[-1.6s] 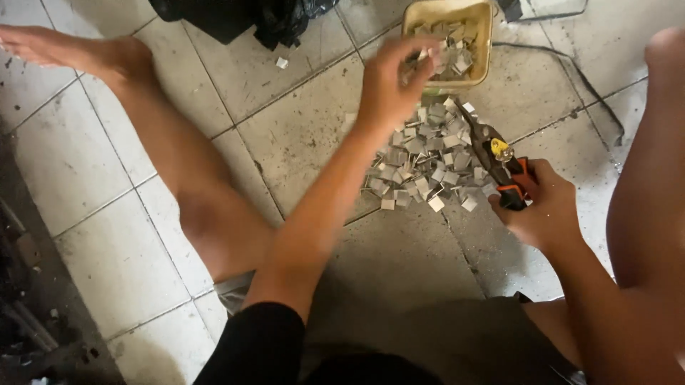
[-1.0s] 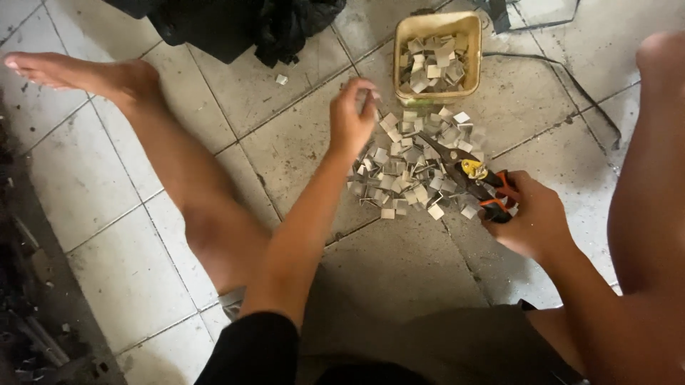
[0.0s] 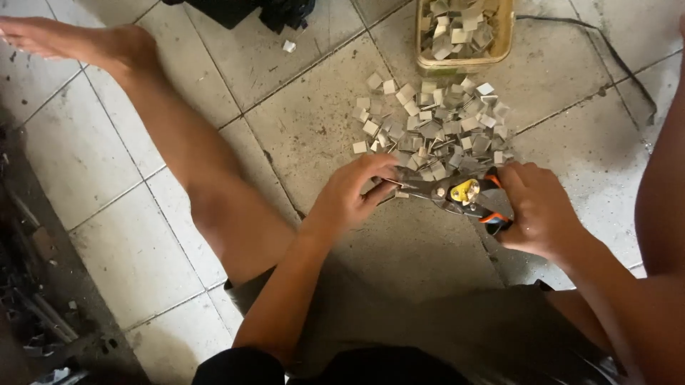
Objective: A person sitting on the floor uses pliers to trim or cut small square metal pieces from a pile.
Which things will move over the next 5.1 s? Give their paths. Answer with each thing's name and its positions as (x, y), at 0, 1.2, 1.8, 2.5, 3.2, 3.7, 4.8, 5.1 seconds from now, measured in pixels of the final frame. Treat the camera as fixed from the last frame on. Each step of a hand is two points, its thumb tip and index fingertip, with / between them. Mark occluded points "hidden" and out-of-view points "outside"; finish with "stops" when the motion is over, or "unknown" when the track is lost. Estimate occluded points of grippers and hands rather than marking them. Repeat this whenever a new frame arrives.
metal snips with orange and black handles: (466, 196) (549, 129) (516, 140) (489, 153) (483, 197) (458, 210) (456, 206) (475, 189)
small square metal piece: hidden hidden (372, 80) (388, 150) (399, 176) (392, 186) (392, 185) (419, 156)
left hand: (395, 190)/(396, 156) (385, 6)/outside (379, 86)/(381, 77) (392, 161)/(393, 145) (395, 187)/(400, 172) (391, 192)/(389, 175) (389, 184)/(388, 174) (419, 156)/(420, 147)
right hand: (493, 213)/(491, 180) (546, 168)/(569, 133) (527, 177)/(549, 129) (516, 186)/(531, 133) (498, 242)/(519, 181) (483, 239)/(484, 189) (487, 233)/(484, 197) (503, 223)/(503, 183)

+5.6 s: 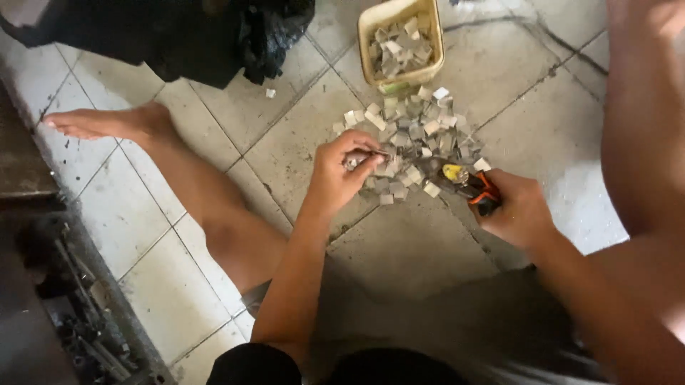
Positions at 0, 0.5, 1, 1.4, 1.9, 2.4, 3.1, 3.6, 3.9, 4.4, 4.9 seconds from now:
metal snips with orange and black handles: (460, 180) (476, 149) (459, 160) (446, 177) (437, 195) (440, 202) (437, 201) (470, 161) (485, 158) (453, 175) (440, 192)
small square metal piece: hidden hidden (346, 116) (365, 177) (365, 187) (363, 196) (363, 196) (384, 116) hidden hidden hidden
small square metal piece: hidden hidden hidden hidden hidden hidden hidden hidden hidden (335, 134) (358, 180)
left hand: (382, 155)/(379, 146) (349, 91)/(344, 77) (354, 116)/(354, 111) (365, 181)/(370, 169) (369, 190)/(357, 172) (368, 203)/(357, 188) (372, 202)/(360, 189) (394, 113)/(390, 108) (364, 83)/(360, 79) (340, 141)/(338, 128) (362, 182)/(366, 177)
right hand: (483, 202)/(480, 187) (473, 191)/(488, 173) (464, 199)/(480, 188) (456, 209)/(468, 190) (457, 221)/(458, 176) (471, 223)/(456, 185) (459, 226)/(449, 178) (470, 190)/(483, 163) (471, 183)/(503, 152) (459, 201)/(474, 162) (448, 216)/(454, 168)

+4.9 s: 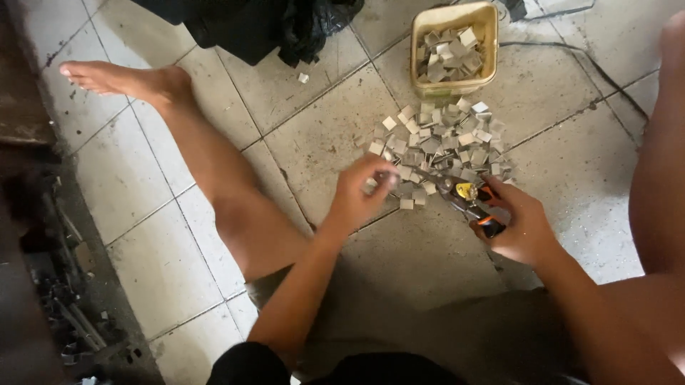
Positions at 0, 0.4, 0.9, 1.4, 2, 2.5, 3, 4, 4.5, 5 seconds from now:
metal snips with orange and black handles: (467, 198) (452, 205) (460, 211) (531, 169) (578, 141) (591, 123) (458, 209) (442, 204) (446, 195) (439, 196)
small square metal piece: (390, 174) (392, 190) (397, 192) hidden hidden hidden hidden hidden hidden hidden
small square metal piece: hidden hidden hidden hidden (347, 145) (398, 181) (386, 184) (374, 191) (399, 196) hidden
left hand: (394, 177)/(399, 173) (390, 188)/(391, 182) (397, 198)/(394, 188) (454, 65)/(443, 23) (354, 142)/(353, 136) (396, 191)/(393, 174) (388, 188)/(382, 181) (377, 192)/(369, 193) (390, 195)/(385, 205) (442, 219)/(439, 198)
right hand: (472, 223)/(485, 176) (463, 230)/(453, 183) (474, 223)/(463, 199) (505, 195)/(513, 163) (533, 170)/(558, 144) (540, 159)/(606, 126) (446, 248)/(449, 191) (461, 223)/(455, 185) (471, 214)/(466, 174) (462, 221)/(458, 178)

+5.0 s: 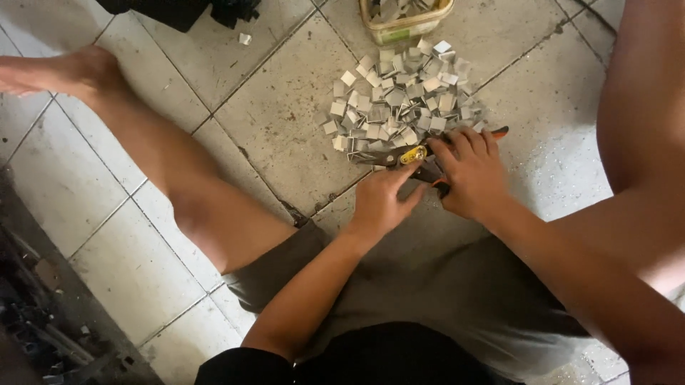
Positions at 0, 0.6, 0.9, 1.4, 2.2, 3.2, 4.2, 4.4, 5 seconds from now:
metal snips with orange and black handles: (417, 160) (406, 180) (406, 180) (410, 175) (411, 177) (413, 178) (401, 179) (395, 189) (438, 173)
left hand: (423, 184)/(418, 163) (406, 184)/(393, 171) (398, 187)/(391, 169) (395, 199)/(400, 182) (417, 205)/(422, 179) (396, 162)/(388, 158) (400, 170)/(395, 155) (383, 167)/(384, 166) (380, 169)/(382, 143)
right hand: (444, 182)/(435, 139) (431, 190)/(414, 162) (441, 193)/(414, 160) (439, 191)/(429, 178) (435, 213)/(433, 201) (438, 204)/(428, 189) (404, 224)/(409, 206) (404, 223)/(418, 167) (447, 202)/(441, 171)

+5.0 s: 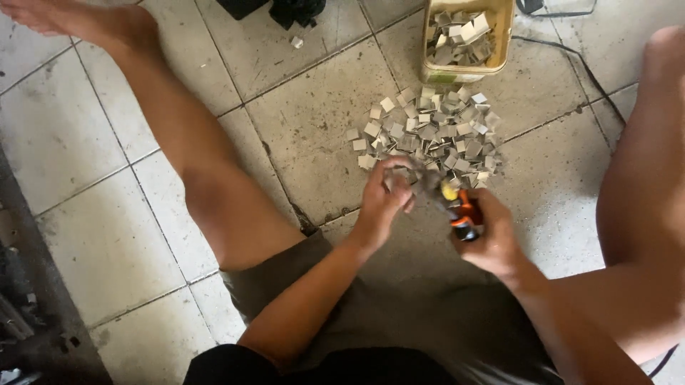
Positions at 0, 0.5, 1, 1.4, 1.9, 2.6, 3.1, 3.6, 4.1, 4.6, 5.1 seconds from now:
metal snips with orange and black handles: (452, 200) (466, 185) (457, 184) (458, 185) (445, 194) (446, 210) (446, 209) (447, 202) (551, 144) (528, 151) (497, 158)
small square metal piece: hidden (401, 172) (393, 174) (373, 158) (385, 167) (392, 182) (395, 184) (399, 176) hidden hidden hidden
small square metal piece: hidden hidden hidden hidden hidden hidden hidden hidden hidden (373, 107) (393, 148)
left hand: (414, 184)/(413, 160) (397, 181)/(404, 151) (394, 173)/(394, 167) (372, 157)/(366, 145) (382, 166)/(378, 158) (385, 179)/(381, 172) (389, 180)/(386, 176) (393, 173)/(389, 167) (445, 31)/(445, 8) (383, 112)/(383, 99) (384, 145)/(385, 128)
right hand: (455, 229)/(456, 198) (480, 219)/(495, 181) (478, 214)/(490, 177) (478, 213)/(491, 176) (468, 235)/(470, 184) (475, 241)/(472, 208) (468, 244)/(469, 188) (465, 237)/(468, 185) (525, 188)/(562, 154) (506, 196)/(541, 165) (486, 203)/(516, 168)

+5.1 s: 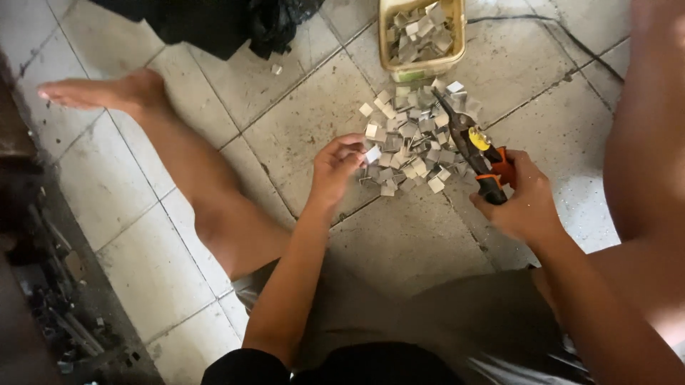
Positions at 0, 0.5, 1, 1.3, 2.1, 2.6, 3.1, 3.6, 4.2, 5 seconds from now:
metal snips with orange and black handles: (477, 150) (456, 159) (446, 171) (431, 186) (434, 189) (437, 204) (436, 201) (461, 173) (495, 154) (453, 173)
small square metal piece: (371, 155) (363, 169) (366, 164) (362, 163) (359, 169) (367, 185) (367, 187) (379, 143) hidden hidden
left hand: (362, 154)/(361, 137) (358, 164)/(356, 144) (368, 168)/(358, 152) (367, 165)/(358, 152) (367, 176)/(358, 161) (369, 190)/(362, 167) (371, 193)/(360, 167) (385, 151)/(377, 127) (363, 116)/(360, 98) (361, 128)/(360, 118)
right hand: (471, 197)/(500, 157) (459, 202)/(480, 163) (447, 215)/(461, 169) (449, 223)/(453, 176) (463, 228)/(456, 175) (466, 234)/(459, 189) (468, 233)/(456, 173) (488, 203)/(484, 166) (496, 204)/(514, 153) (478, 214)/(485, 168)

